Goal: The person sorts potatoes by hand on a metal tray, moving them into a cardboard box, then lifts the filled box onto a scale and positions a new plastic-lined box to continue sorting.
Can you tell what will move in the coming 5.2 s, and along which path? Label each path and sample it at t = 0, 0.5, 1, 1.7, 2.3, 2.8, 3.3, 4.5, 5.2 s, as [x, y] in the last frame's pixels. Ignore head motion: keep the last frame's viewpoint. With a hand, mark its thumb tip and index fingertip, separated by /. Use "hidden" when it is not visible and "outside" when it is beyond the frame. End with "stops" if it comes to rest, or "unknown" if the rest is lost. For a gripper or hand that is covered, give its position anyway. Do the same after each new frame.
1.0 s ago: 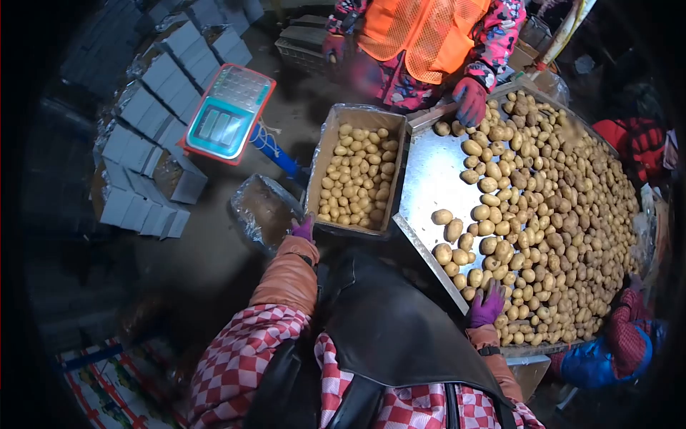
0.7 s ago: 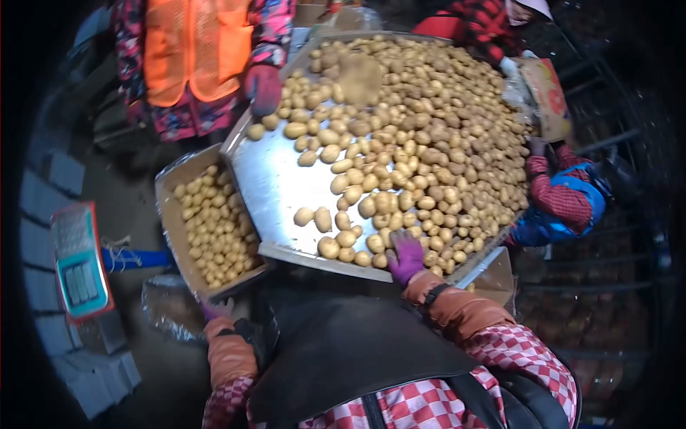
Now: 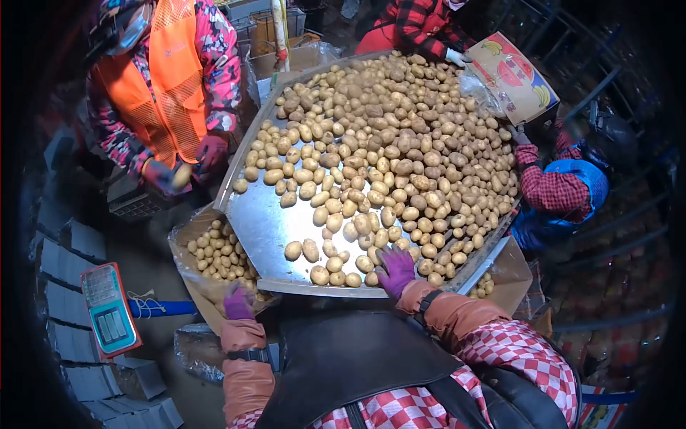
empty white cardboard box with plastic lining: [202, 352] [202, 352] [202, 352] [202, 352] [202, 352] [202, 352] [202, 352] [202, 352] [217, 350]
plastic-lined cardboard box full of potatoes: [220, 263] [222, 271] [226, 275] [235, 307] [235, 307] hidden hidden hidden hidden
left hand: [236, 289]/[237, 285] [270, 313]/[262, 308] [225, 287]/[225, 278] [265, 343]/[266, 334] [271, 358]/[270, 349] [301, 346]/[296, 337] [276, 390]/[276, 383] [268, 405]/[265, 403] [248, 370]/[244, 368]
right hand: [378, 274]/[380, 252] [381, 271]/[381, 254] [379, 271]/[379, 253] [381, 286]/[389, 268] [381, 284]/[387, 266] [392, 305]/[390, 279] [396, 305]/[391, 282] [365, 295]/[371, 269] [371, 288]/[382, 267]

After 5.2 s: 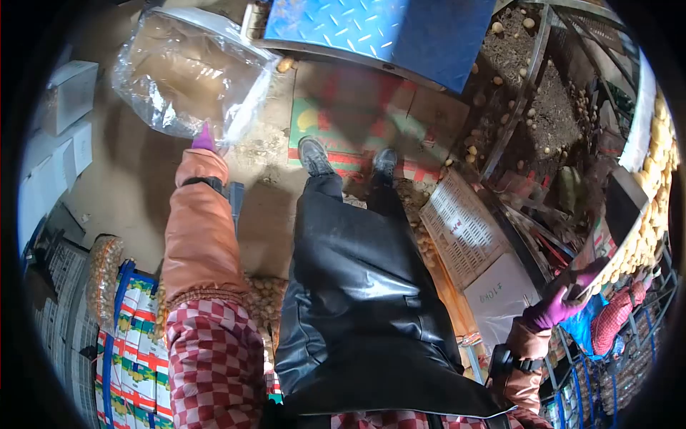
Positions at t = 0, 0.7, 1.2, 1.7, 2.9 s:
empty white cardboard box with plastic lining: [193, 77] [222, 240] [301, 330] hidden hidden
left hand: [221, 138]/[216, 129] [242, 283]/[240, 275] [266, 373]/[265, 365] outside unknown
right hand: [566, 281]/[588, 282] [560, 280]/[590, 278] [551, 299]/[584, 284] [561, 423]/[595, 394] [574, 403]/[583, 393]

